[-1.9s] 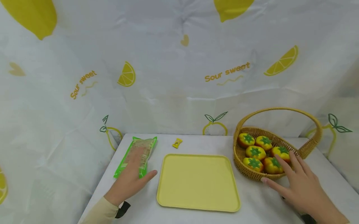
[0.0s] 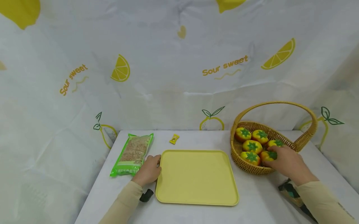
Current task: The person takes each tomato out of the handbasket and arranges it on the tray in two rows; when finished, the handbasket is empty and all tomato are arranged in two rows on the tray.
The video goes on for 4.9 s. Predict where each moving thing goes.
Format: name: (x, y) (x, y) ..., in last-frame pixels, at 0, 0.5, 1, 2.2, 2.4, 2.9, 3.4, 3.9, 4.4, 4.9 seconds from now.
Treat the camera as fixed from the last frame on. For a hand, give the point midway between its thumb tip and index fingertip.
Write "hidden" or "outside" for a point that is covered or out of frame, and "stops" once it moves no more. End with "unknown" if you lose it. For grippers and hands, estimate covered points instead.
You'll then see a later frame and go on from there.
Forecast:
yellow-red tomato: (268, 157) (270, 151) (242, 145) (178, 157) (178, 158) (176, 160) stops
right hand: (273, 157) (273, 150) (242, 145) (178, 158) (177, 159) (176, 160) (176, 160) (177, 159) (208, 151) (251, 150)

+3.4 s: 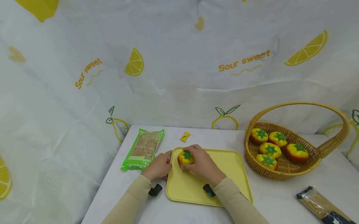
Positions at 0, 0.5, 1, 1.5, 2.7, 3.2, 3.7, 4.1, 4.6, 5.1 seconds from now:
yellow-red tomato: (266, 162) (266, 162) (266, 162) (266, 162) (267, 160) (269, 160) (275, 158) (276, 155) (262, 154) (232, 153)
right hand: (186, 159) (187, 158) (220, 152) (266, 154) (270, 160) (274, 159) (280, 155) (282, 152) (265, 152) (235, 151)

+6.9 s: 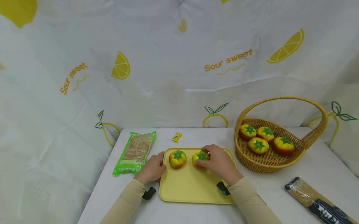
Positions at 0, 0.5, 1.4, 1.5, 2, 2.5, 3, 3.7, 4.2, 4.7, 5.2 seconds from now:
yellow-red tomato: (283, 145) (283, 145) (283, 145) (283, 145) (283, 145) (283, 145) (283, 143) (283, 145) (284, 146) (272, 143) (238, 148)
right hand: (203, 157) (204, 158) (206, 155) (208, 153) (245, 150) (281, 144) (283, 145) (286, 146) (285, 145) (271, 142) (239, 147)

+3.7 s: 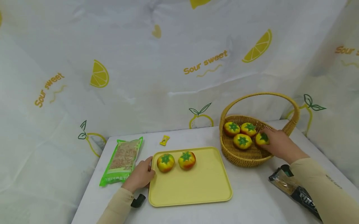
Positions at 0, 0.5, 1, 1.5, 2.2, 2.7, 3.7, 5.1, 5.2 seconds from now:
yellow-red tomato: (263, 139) (263, 140) (251, 138) (221, 146) (206, 157) stops
right hand: (267, 140) (266, 139) (253, 138) (223, 144) (209, 156) (209, 158) (209, 159) (219, 147) (228, 143)

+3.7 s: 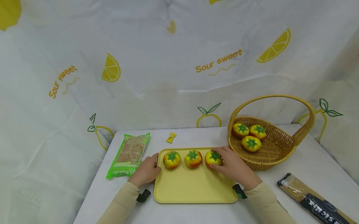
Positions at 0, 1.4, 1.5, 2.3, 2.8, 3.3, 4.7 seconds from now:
yellow-red tomato: (251, 144) (251, 144) (251, 144) (252, 143) (251, 142) (251, 144) (188, 165)
right hand: (216, 159) (227, 148) (236, 145) (256, 145) (255, 144) (256, 145) (193, 166)

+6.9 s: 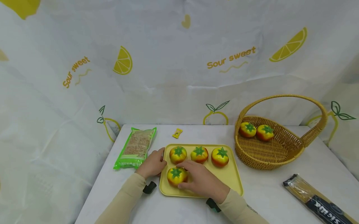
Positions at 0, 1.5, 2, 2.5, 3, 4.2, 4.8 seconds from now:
right hand: (181, 178) (214, 155) (262, 138) (270, 128) (272, 130) (272, 130) (263, 137)

